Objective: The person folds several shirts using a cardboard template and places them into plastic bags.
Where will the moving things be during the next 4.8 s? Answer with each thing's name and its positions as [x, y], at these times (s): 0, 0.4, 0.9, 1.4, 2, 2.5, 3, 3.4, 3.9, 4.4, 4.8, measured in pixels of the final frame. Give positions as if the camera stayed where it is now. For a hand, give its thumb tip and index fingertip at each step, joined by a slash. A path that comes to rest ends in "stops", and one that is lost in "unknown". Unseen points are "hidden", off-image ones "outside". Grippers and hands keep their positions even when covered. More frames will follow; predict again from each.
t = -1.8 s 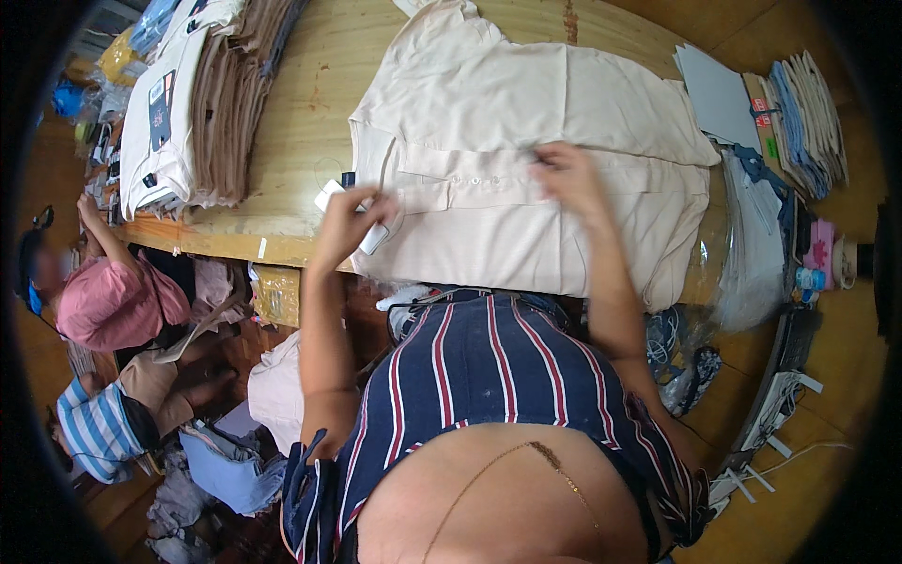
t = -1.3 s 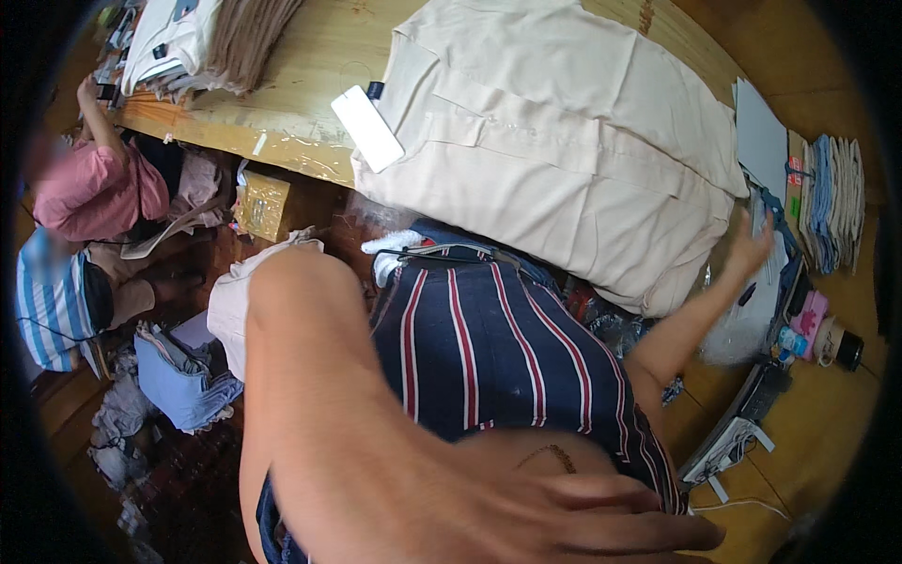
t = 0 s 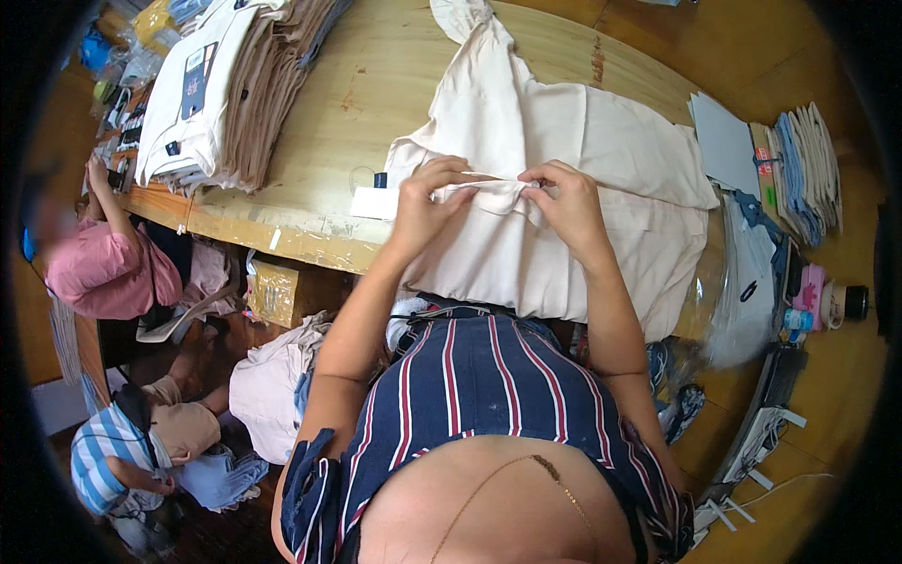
cream button-up shirt: [550, 197] [565, 199] [571, 202] [551, 203] [584, 88] [605, 93] [521, 182] [547, 190] [546, 177] stops
grey-white cardboard sheet: [726, 142] [726, 142] [726, 142] [726, 142] [726, 142] [726, 142] [726, 142] [726, 142] [726, 142] [724, 141] [629, 171]
left hand: [470, 189]/[472, 179] [468, 180]/[465, 167] [439, 167]/[435, 149] [414, 117]/[396, 105] unknown
right hand: [525, 192]/[526, 177] [539, 194]/[542, 183] [587, 194]/[595, 169] [685, 179]/[696, 186] [818, 71]/[821, 64] [772, 202]/[769, 206] [661, 272]/[672, 248] [657, 245]/[674, 225] [638, 136]/[648, 125] [697, 175]/[702, 163] [679, 122]/[662, 100]

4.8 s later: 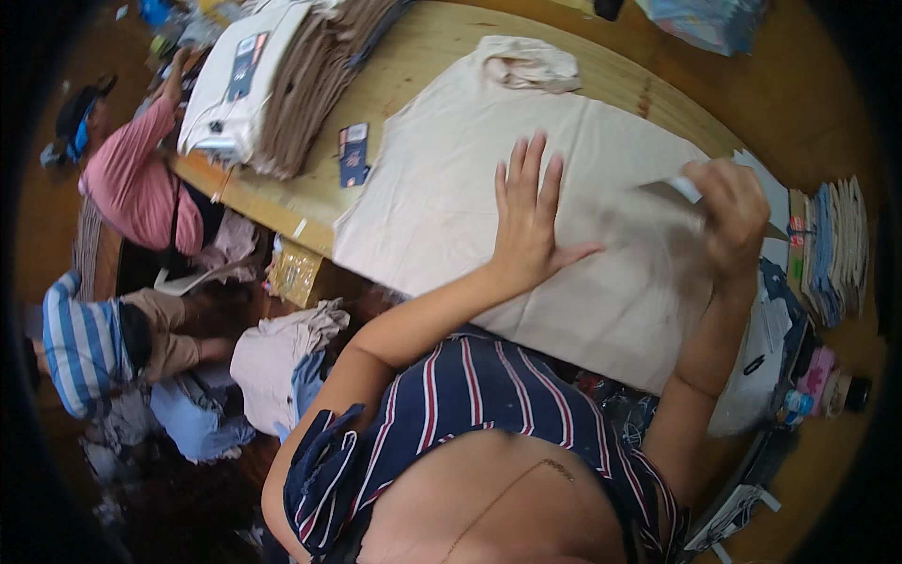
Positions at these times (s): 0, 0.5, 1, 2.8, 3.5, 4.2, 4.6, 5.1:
cream button-up shirt: [564, 219] [564, 219] [564, 219] [550, 268] [535, 241] [566, 240] [555, 254] [552, 240]
grey-white cardboard sheet: [655, 240] [457, 205] [457, 204] [473, 257] stops
left hand: [590, 242]/[574, 169] [405, 185]/[380, 163] [433, 231]/[421, 212] [385, 267]/[392, 235] [416, 245]/[415, 215] [393, 208]/[424, 173] [451, 157]/[443, 131] [461, 140]/[453, 108]
right hand: [722, 193]/[710, 166] [549, 209]/[562, 183] [534, 205]/[552, 176] [693, 362]/[698, 348] [505, 80]/[511, 66] [520, 307]/[516, 272] [656, 258]/[659, 250] [676, 221]/[696, 210]

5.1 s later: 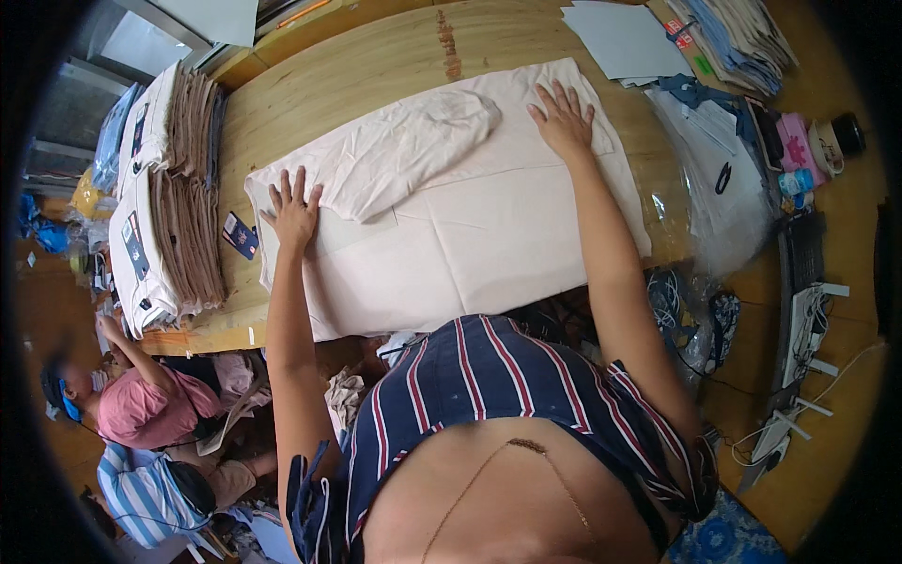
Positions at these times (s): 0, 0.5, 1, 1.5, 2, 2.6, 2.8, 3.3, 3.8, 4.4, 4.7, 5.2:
cream button-up shirt: [444, 211] [446, 215] [468, 229] [460, 211] [443, 211] [428, 236] [426, 228] [440, 216] [443, 213] [397, 221] [360, 230] [364, 234]
left hand: [315, 194]/[294, 174] [383, 370]/[371, 356] [246, 301]/[255, 282] [340, 223]/[324, 201] [297, 312]/[288, 290] [314, 299]/[308, 279] [309, 298]/[296, 275] [303, 304]/[282, 274] [349, 250]/[330, 223] [478, 215]/[469, 177] [417, 172]/[399, 158] [504, 255]/[481, 206]
right hand: [535, 113]/[547, 90] [629, 272]/[616, 246] [657, 146]/[660, 144] [582, 141]/[591, 118] [347, 322]/[334, 310] [341, 81]/[364, 70] [296, 91]/[296, 81] [565, 185]/[553, 175] [584, 178]/[599, 154] [561, 188]/[571, 178] [441, 252]/[424, 237] [449, 182]/[430, 161]

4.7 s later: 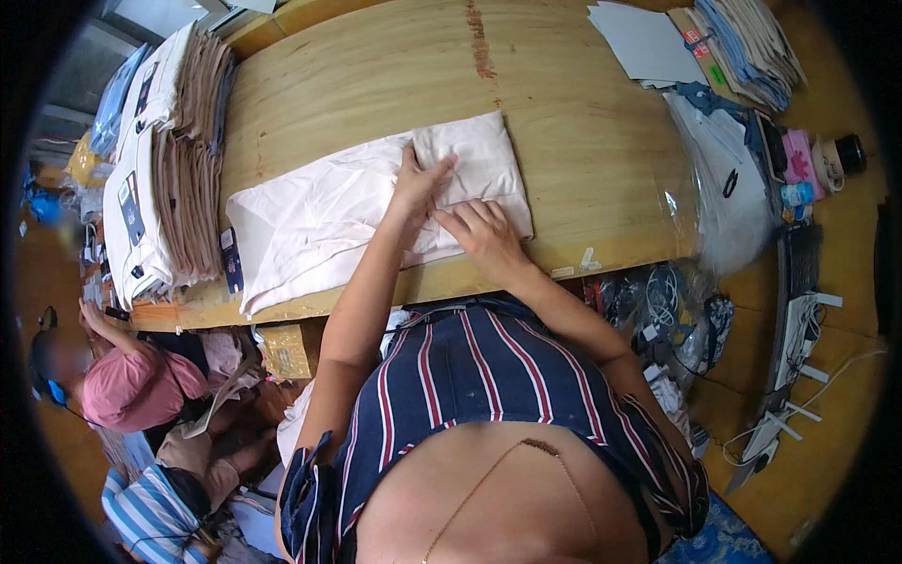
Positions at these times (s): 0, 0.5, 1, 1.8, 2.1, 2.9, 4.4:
cream button-up shirt: [374, 204] [379, 208] [361, 209] [404, 225] [431, 224] [426, 217] [459, 185]
left hand: [440, 148]/[419, 133] [522, 238]/[503, 187] [501, 218]/[495, 197] [329, 274]/[329, 265] [334, 205]/[334, 209] [330, 188]/[311, 196] [431, 284]/[386, 239]
right hand: [461, 230]/[445, 213] [474, 159]/[457, 137] [528, 141]/[488, 133] [360, 148]/[365, 135] [407, 123]/[421, 121] [402, 113]/[417, 104] [522, 194]/[488, 195]

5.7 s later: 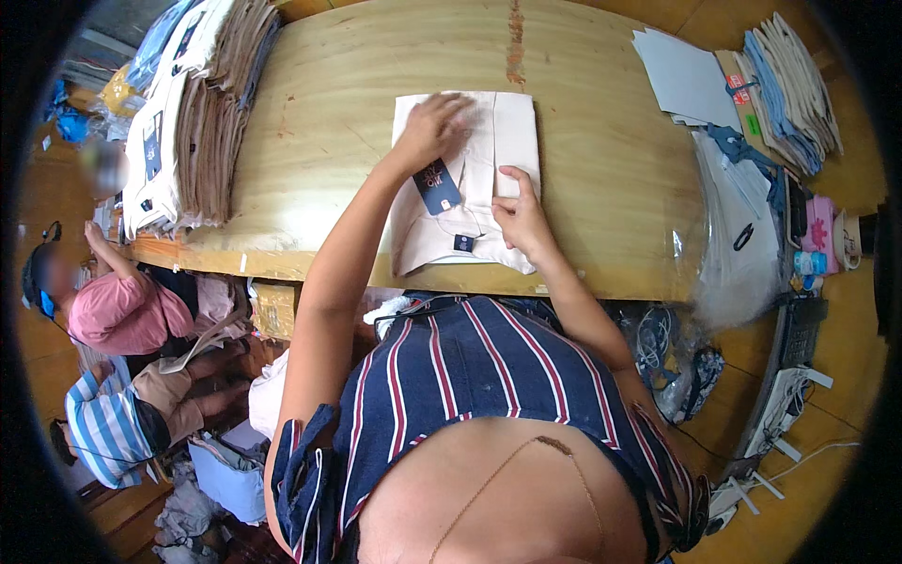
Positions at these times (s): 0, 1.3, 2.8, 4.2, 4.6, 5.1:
cream button-up shirt: [468, 180] [448, 188] hidden hidden hidden hidden
cream button-up shirt: hidden hidden [577, 476] [591, 482] [579, 485] [572, 505]
left hand: [462, 125]/[465, 101] [375, 226]/[347, 199] outside [502, 373]/[532, 368] [528, 404]/[553, 413] [553, 424]/[568, 432]
right hand: [496, 208]/[505, 170] [495, 210]/[486, 183] [539, 494]/[545, 496] [561, 507]/[561, 511] [525, 496]/[521, 501] [551, 517]/[558, 525]

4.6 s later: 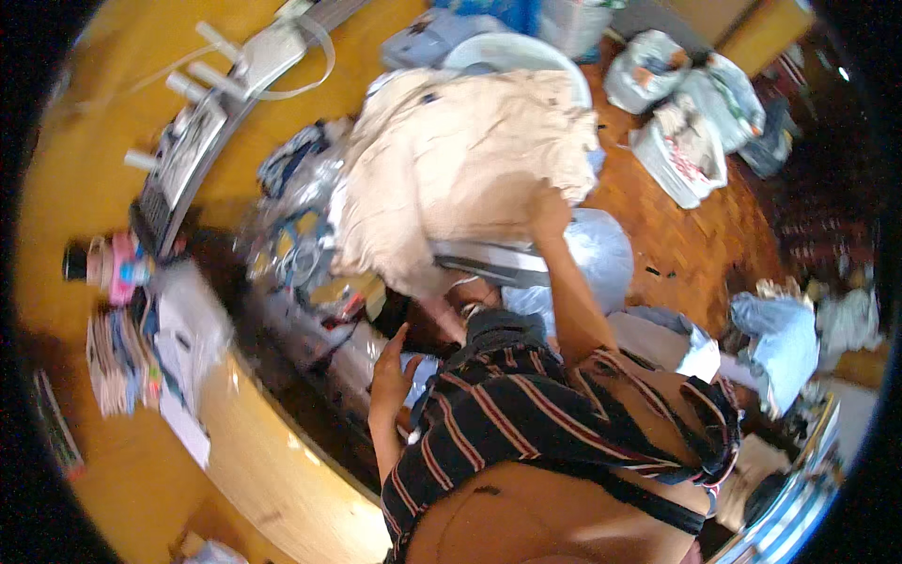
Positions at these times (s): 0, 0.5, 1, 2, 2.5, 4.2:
small dark thread snips: [182, 338] [182, 338] [182, 338] [182, 338] [182, 338] [181, 317]
cream button-up shirt: [458, 162] [465, 170] [322, 400] outside [324, 538] [329, 511]
left hand: [415, 361]/[401, 330] [398, 338]/[394, 310] [279, 396]/[232, 359] outside outside [362, 533]/[361, 537]
right hand: [528, 200]/[539, 191] [507, 164]/[506, 146] [303, 444]/[260, 420] [224, 400]/[213, 413] [163, 458]/[148, 452] [185, 287]/[179, 277]

